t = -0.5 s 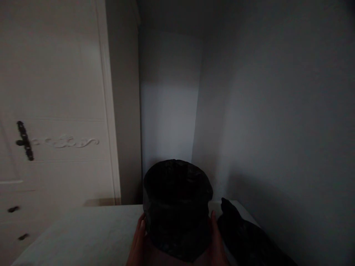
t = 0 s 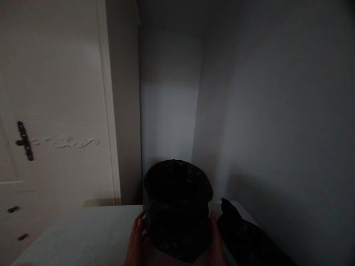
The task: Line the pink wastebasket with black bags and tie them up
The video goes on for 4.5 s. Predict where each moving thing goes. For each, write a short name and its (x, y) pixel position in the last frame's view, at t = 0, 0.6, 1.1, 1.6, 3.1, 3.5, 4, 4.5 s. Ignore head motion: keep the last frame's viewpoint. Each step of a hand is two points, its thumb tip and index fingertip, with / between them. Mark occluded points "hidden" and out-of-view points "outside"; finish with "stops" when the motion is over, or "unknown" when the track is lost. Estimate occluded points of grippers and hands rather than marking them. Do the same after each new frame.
black plastic bag: (177, 209) (177, 210) (176, 208) (177, 202) (176, 184) (177, 184) (178, 183) (178, 180)
left hand: (140, 217)/(148, 210) (139, 218)/(144, 212) (144, 225)/(141, 209) (144, 227)/(139, 206) (150, 190)/(148, 180) (151, 191)/(152, 174) (157, 192)/(151, 174) (154, 191)/(151, 174)

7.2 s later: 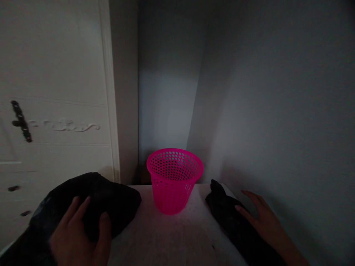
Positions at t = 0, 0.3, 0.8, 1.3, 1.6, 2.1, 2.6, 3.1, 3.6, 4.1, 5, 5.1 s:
black plastic bag: (239, 225) (244, 221) (275, 183) (187, 153) (182, 169) (182, 173) (181, 173) (181, 173) (185, 172) (184, 172) (177, 169) (175, 164)
left hand: (107, 211)/(90, 194) (164, 186)/(165, 177) (161, 194)/(165, 188) (165, 187)/(166, 177) (162, 157)/(160, 149) (156, 162)/(162, 158) (157, 163)/(163, 159) (156, 159)/(161, 157) (168, 164)/(167, 162) (164, 160)/(168, 154) (152, 148)/(149, 150) (144, 145)/(144, 145)
right hand: (240, 204)/(241, 192) (232, 229)/(226, 206) (266, 171)/(266, 167) (185, 129)/(184, 118) (169, 154)/(165, 142) (178, 158)/(175, 161) (175, 157)/(172, 158) (181, 162)/(173, 151) (190, 150)/(184, 151) (181, 157)/(173, 157) (175, 156)/(175, 153) (184, 139)/(185, 144)

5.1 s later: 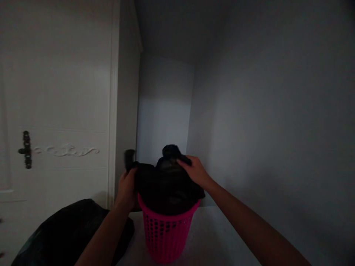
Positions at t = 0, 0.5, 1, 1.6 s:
black plastic bag: (166, 186) (163, 206) (169, 211) (171, 202)
left hand: (141, 168)/(141, 168) (122, 203)/(120, 199) (135, 218)/(135, 204) (148, 204)/(145, 198)
right hand: (176, 161)/(178, 166) (207, 211)/(210, 210) (205, 214)/(205, 189) (193, 173)/(189, 171)

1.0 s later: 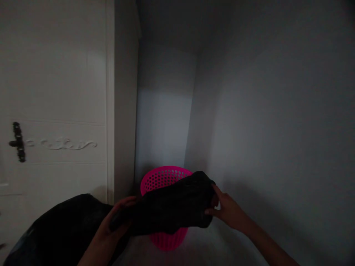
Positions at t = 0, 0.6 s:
black plastic bag: (169, 207) (171, 199)
left hand: (134, 216)/(134, 200) (148, 201)/(145, 195)
right hand: (206, 209)/(206, 184) (194, 169)/(190, 167)

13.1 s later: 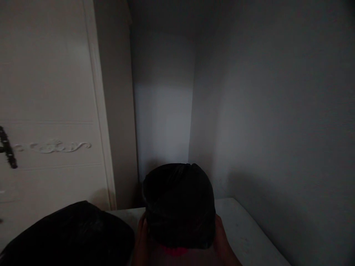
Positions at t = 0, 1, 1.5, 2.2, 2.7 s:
black plastic bag: (179, 206) (170, 197) (170, 198) (166, 193) (170, 190)
right hand: (207, 211)/(199, 211) (207, 197)/(204, 179) (200, 205)/(190, 182) (185, 207)/(165, 207) (188, 195)/(185, 178)

